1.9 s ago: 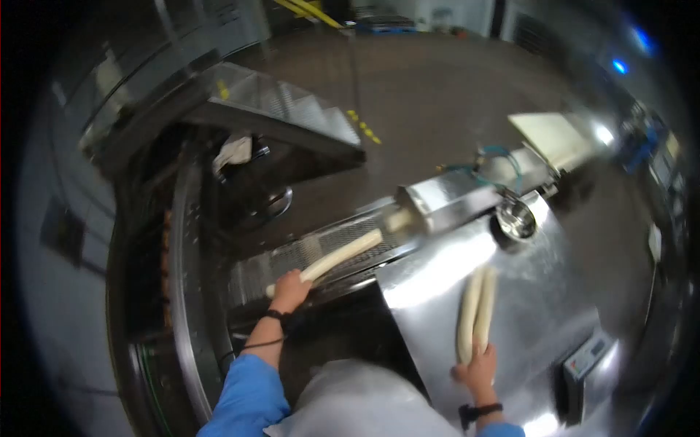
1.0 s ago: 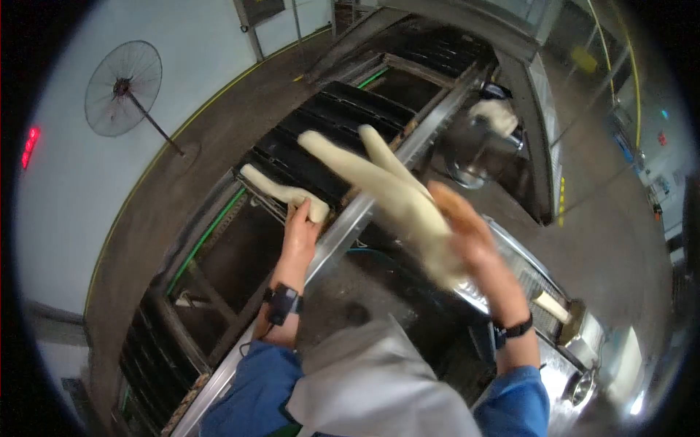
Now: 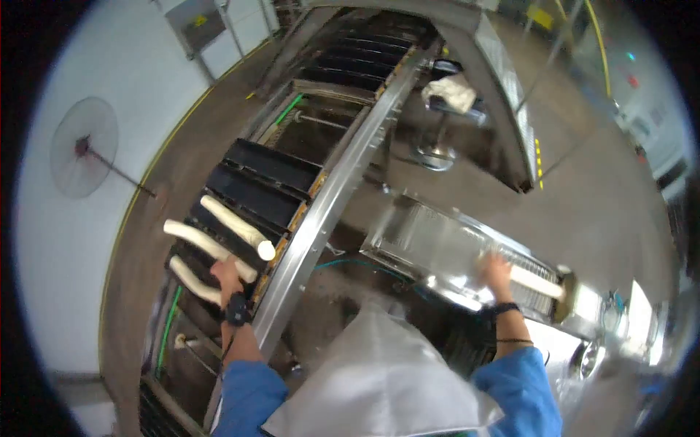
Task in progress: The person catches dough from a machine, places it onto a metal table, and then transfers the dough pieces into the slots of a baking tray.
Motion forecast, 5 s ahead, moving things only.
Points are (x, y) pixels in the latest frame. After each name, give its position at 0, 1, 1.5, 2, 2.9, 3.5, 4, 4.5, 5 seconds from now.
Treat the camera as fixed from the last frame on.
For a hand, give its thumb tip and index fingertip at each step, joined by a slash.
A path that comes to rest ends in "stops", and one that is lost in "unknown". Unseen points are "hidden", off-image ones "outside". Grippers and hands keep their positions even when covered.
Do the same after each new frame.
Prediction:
long pale dough log: (210, 247) (163, 315) (164, 331) (159, 335) stops
long pale dough log: (236, 225) (236, 225) (236, 225) (236, 225) (168, 312) (169, 320) stops
long pale dough log: (527, 280) (488, 269) (438, 231) (187, 281) (202, 278) (194, 285) (182, 311) stops
long pale dough log: hidden hidden hidden hidden (460, 278) (185, 258) (175, 257) (182, 305) (136, 416)
left hand: (233, 258)/(227, 262) (203, 313)/(183, 307) (221, 322)/(191, 336) (227, 325)/(193, 326) (208, 324)/(187, 321) (222, 300)/(209, 288) (232, 287)/(218, 278) (211, 330)/(195, 317) (253, 301)/(242, 289)
right hand: (482, 274)/(488, 255) (430, 270)/(445, 256) (427, 217)/(431, 201) (275, 320)/(266, 261) (457, 270)/(459, 258) (325, 277)/(286, 214) (432, 252)/(426, 236) (450, 276)/(449, 270) (478, 254)/(486, 239)

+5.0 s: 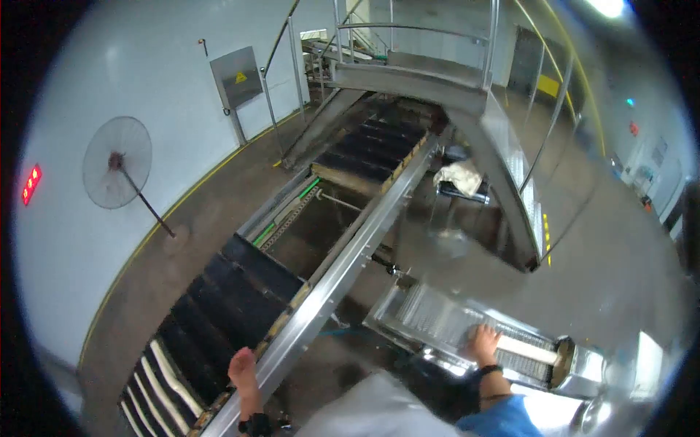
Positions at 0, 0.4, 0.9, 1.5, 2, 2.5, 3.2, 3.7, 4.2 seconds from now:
long pale dough log: (518, 347) (501, 346) (460, 288) (235, 314) stops
long pale dough log: hidden hidden hidden (529, 365) (523, 357) (447, 295) (257, 272) (238, 304) hidden
left hand: (250, 363)/(241, 351) (283, 357)/(279, 351) (256, 380)/(251, 373) (267, 378)/(263, 372) (296, 366)/(292, 359) (287, 374)/(284, 366) (281, 350)/(281, 344) (268, 321)/(261, 316) (269, 321)/(263, 319)
right hand: (473, 339)/(482, 325) (461, 351)/(468, 335) (469, 264)/(471, 256) (426, 294)/(431, 269) (503, 357)/(511, 341) (457, 283)/(461, 272) (425, 346)/(424, 324) outside outside

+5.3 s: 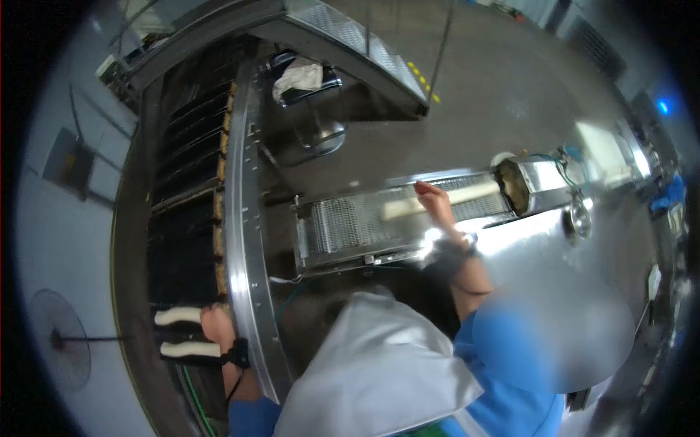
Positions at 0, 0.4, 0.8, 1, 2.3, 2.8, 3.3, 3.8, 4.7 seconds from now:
long pale dough log: (184, 316) (175, 325) (155, 376) (153, 393) outside stops
long pale dough log: (443, 200) (421, 204) (320, 252) (202, 307) (159, 431) (117, 429) stops
long pale dough log: hidden (494, 191) hidden hidden (333, 219) (164, 382) (187, 402) (204, 435) (200, 425)
long pale dough log: hidden hidden hidden hidden hidden hidden (450, 175) (450, 175) (435, 192)
left hand: (214, 306)/(214, 310) (201, 312)/(205, 318) (202, 343)/(211, 348) (203, 355)/(213, 360) (209, 411)/(204, 409) (184, 393)/(193, 385) (199, 415)/(196, 409) outside outside
right hand: (422, 197)/(417, 184) (378, 232)/(370, 218) (322, 251)/(315, 234) (241, 283)/(225, 252) (343, 195)/(336, 179) (190, 308)/(145, 269) (282, 223)/(270, 211) (372, 195)/(368, 181) (417, 206)/(419, 198)

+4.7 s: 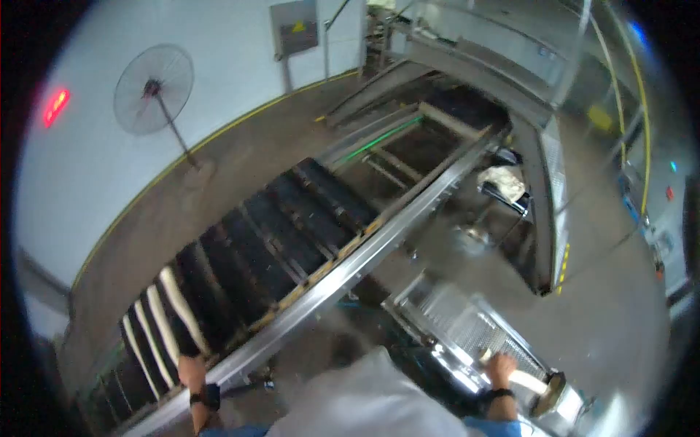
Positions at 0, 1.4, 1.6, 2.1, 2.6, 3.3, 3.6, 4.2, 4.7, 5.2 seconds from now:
long pale dough log: (184, 311) (229, 290) (229, 290) hidden hidden hidden hidden hidden hidden hidden
long pale dough log: (517, 376) (270, 273) (250, 279) (226, 303) hidden hidden hidden hidden hidden hidden
long pale dough log: hidden (528, 389) (528, 389) (526, 384) (521, 389) outside outside outside outside outside
long pale dough log: hidden hidden hidden hidden hidden (542, 425) (542, 425) (542, 425) (536, 410) (524, 411)
left hand: (199, 357)/(188, 359) (278, 283)/(275, 269) (251, 285)/(250, 267) (226, 300)/(219, 284) (311, 304)/(318, 297) (423, 371)/(434, 371) (439, 401)/(449, 402) (403, 392)/(413, 391) (486, 375)/(499, 373) (485, 388)/(501, 379)
right hand: (489, 363)/(494, 359) (463, 409)/(465, 404) (456, 422)/(459, 418) (498, 374)/(509, 363) (489, 381)/(498, 375) outside outside outside outside outside

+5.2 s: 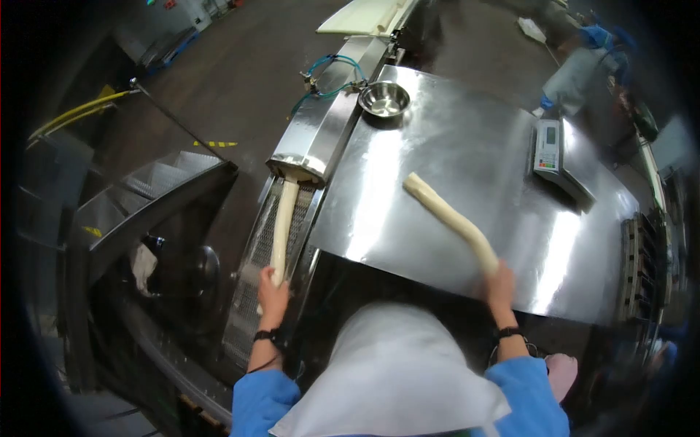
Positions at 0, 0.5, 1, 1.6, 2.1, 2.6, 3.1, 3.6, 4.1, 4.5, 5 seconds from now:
long pale dough log: (455, 221) (452, 207) (452, 207) (433, 195) (419, 203) outside outside outside stops
long pale dough log: (281, 240) (334, 255) (411, 234) (427, 216) (406, 229) outside outside outside stops
long pale dough log: hidden (301, 192) (301, 192) (279, 213) (294, 312) outside outside outside outside outside outside
long pale dough log: hidden hidden hidden hidden hidden hidden hidden (514, 263) (514, 263) (452, 156) (446, 171)
left hand: (283, 283)/(268, 269) (349, 292)/(346, 277) (348, 237)/(349, 225) (288, 237)/(280, 228) (301, 298)/(307, 288) outside outside outside outside outside (279, 338)/(255, 329)
right hand: (491, 275)/(504, 260) (433, 263)/(432, 236) (458, 258)/(463, 238) (474, 248)/(464, 220) (442, 244)/(428, 227) outside outside (405, 347)/(400, 342) (387, 298)/(375, 289) (468, 174)/(466, 157) (473, 204)/(473, 189)

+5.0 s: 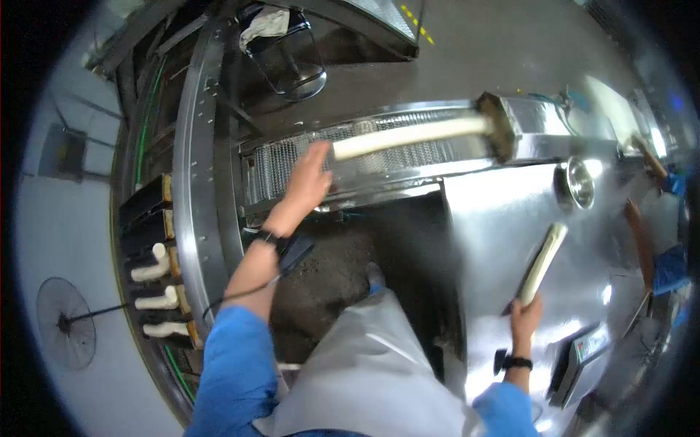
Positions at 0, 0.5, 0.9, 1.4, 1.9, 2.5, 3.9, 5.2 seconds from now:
long pale dough log: (153, 268) (153, 268) (153, 268) (153, 268) (154, 322) (163, 348) (179, 392) hidden
long pale dough log: (157, 300) (157, 300) (157, 300) (155, 324) (157, 343) (157, 343) (157, 343) hidden
long pale dough log: (541, 265) (484, 276) (148, 273) (105, 285) (131, 288) (148, 295) (159, 349) hidden
long pale dough log: (407, 135) (358, 142) (113, 258) (119, 285) (119, 285) (119, 285) (119, 285) hidden
long pale dough log: hidden hidden (409, 123) (409, 123) (409, 123) (409, 123) (312, 131) (471, 293)
left hand: (326, 174)/(323, 145) (335, 176)/(330, 172) (141, 237)/(144, 222) (167, 313)/(165, 314) (174, 320)/(164, 317) (167, 348)/(159, 347) (199, 369)/(187, 360) (178, 267)/(174, 253)
right hand: (519, 302)/(531, 296) (486, 281)/(481, 279) (218, 261)/(230, 240) (150, 277)/(153, 272) (174, 292)/(163, 289) (172, 279)/(161, 271) (267, 156)/(266, 143) (486, 335)/(491, 331)

